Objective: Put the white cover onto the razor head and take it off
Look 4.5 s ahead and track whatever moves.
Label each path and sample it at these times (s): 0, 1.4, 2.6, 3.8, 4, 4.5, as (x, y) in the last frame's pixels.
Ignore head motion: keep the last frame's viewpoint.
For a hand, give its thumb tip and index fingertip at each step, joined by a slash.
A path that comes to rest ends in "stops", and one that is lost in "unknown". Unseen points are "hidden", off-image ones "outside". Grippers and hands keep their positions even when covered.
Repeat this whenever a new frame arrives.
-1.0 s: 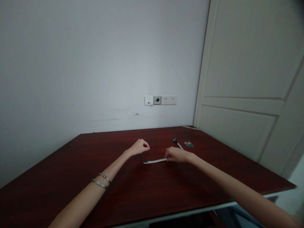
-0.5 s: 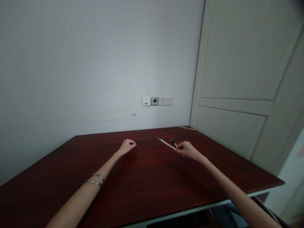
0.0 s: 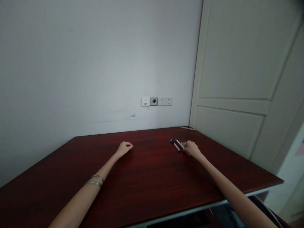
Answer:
black and silver razor handle: (176, 146) (176, 146) (176, 146) (163, 140) (151, 140) (145, 139)
dark teal razor head cartridge: (171, 140) (171, 140) (171, 140) (159, 133) (148, 131) (143, 131)
left hand: (133, 146)/(133, 147) (133, 153)/(133, 150) (136, 155)/(135, 150) (141, 145)/(142, 146) (147, 140)/(146, 144) (145, 139)/(145, 143)
right hand: (185, 149)/(186, 149) (140, 154)/(141, 149) (151, 142)/(151, 136) (164, 143)/(165, 145) (153, 142)/(154, 144) (146, 143)/(148, 145)

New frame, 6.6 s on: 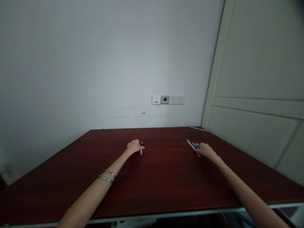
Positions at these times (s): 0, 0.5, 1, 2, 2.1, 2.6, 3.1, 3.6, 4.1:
white toothbrush: (192, 147) (189, 145) (164, 138) (151, 151) (151, 151) (151, 153) (150, 152) stops
left hand: (144, 148)/(139, 148) (142, 144)/(139, 143) (157, 138)/(154, 143) (150, 146)/(149, 147) (150, 147)/(150, 148) (153, 149)/(151, 150) unknown
right hand: (194, 150)/(198, 150) (191, 148)/(193, 150) (167, 144)/(169, 146) (157, 149)/(161, 151) (158, 149)/(162, 151) (161, 149)/(164, 152) (177, 142)/(179, 143) (197, 149)/(195, 141) (195, 146)/(194, 141)

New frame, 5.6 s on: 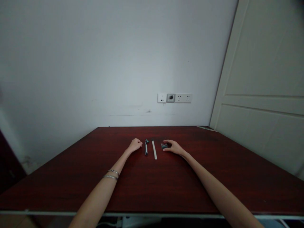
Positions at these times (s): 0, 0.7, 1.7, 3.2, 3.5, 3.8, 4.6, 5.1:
black and silver razor handle: (146, 148) (146, 148) (146, 148) (152, 138) (154, 139) (155, 140) (155, 142) (155, 144)
dark teal razor head cartridge: (147, 141) (147, 141) (147, 141) (154, 128) (155, 130) (157, 131) (153, 132) (152, 133)
left hand: (141, 143)/(141, 147) (140, 141)/(139, 142) (146, 142)/(141, 144) (153, 139)/(150, 142) (155, 140)/(153, 144) (156, 141)/(154, 144) (149, 135)/(150, 141) (147, 132)/(150, 134)
right hand: (164, 150)/(163, 141) (170, 142)/(169, 138) (174, 143)/(173, 141) (157, 135)/(154, 138) (157, 137)/(155, 138) (155, 138)/(154, 139) (154, 138)/(155, 140) (152, 139)/(154, 142)

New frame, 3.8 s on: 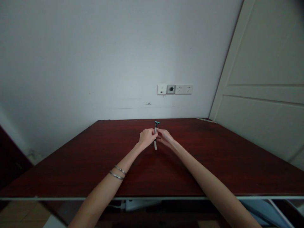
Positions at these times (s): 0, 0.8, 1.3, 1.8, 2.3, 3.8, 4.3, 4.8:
black and silver razor handle: (156, 131) (157, 133) (156, 135) (158, 137) (158, 137) (160, 137) (161, 128) (156, 131)
dark teal razor head cartridge: (157, 123) (153, 123) (153, 124) (155, 127) (154, 128) (145, 138) (145, 138) hidden
left hand: (156, 132)/(154, 135) (150, 127)/(151, 133) (147, 124)/(150, 125) (152, 123)/(159, 124) (154, 125)/(161, 125) (141, 125)/(145, 127) (151, 127)/(151, 128) (159, 135)/(159, 132)
right hand: (156, 129)/(154, 131) (154, 129)/(156, 131) (152, 130)/(155, 133) (158, 128)/(156, 135) (157, 128)/(157, 137) (159, 127)/(156, 135) (159, 124)/(159, 124) (156, 129)/(156, 128)

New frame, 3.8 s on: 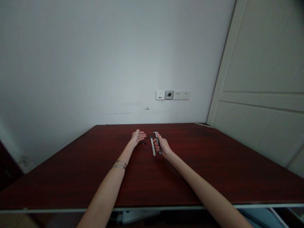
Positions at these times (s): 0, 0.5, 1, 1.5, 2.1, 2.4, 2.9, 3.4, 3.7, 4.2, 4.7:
white toothbrush: (153, 146) (153, 146) (153, 146) (153, 146) (154, 153) (156, 143) (167, 126) (167, 128) stops
black and silver razor handle: (158, 142) (159, 133) (155, 136) (150, 134) (150, 134) (150, 134) (150, 138) (151, 136) stops
left hand: (139, 130)/(144, 132) (149, 133)/(150, 134) (157, 141)/(157, 138) (154, 138)/(153, 138) (154, 139)/(153, 139) (154, 138)/(153, 138) (152, 142)/(152, 140) (153, 140)/(153, 139) (155, 140)/(154, 138) (155, 140)/(155, 139) (154, 139)/(155, 136)
right hand: (157, 133)/(154, 141) (157, 129)/(157, 130) (154, 134)/(154, 134) (161, 131)/(159, 128) (151, 144)/(150, 144) (154, 141)/(153, 141) (169, 130)/(165, 125) (171, 132)/(165, 128) stops

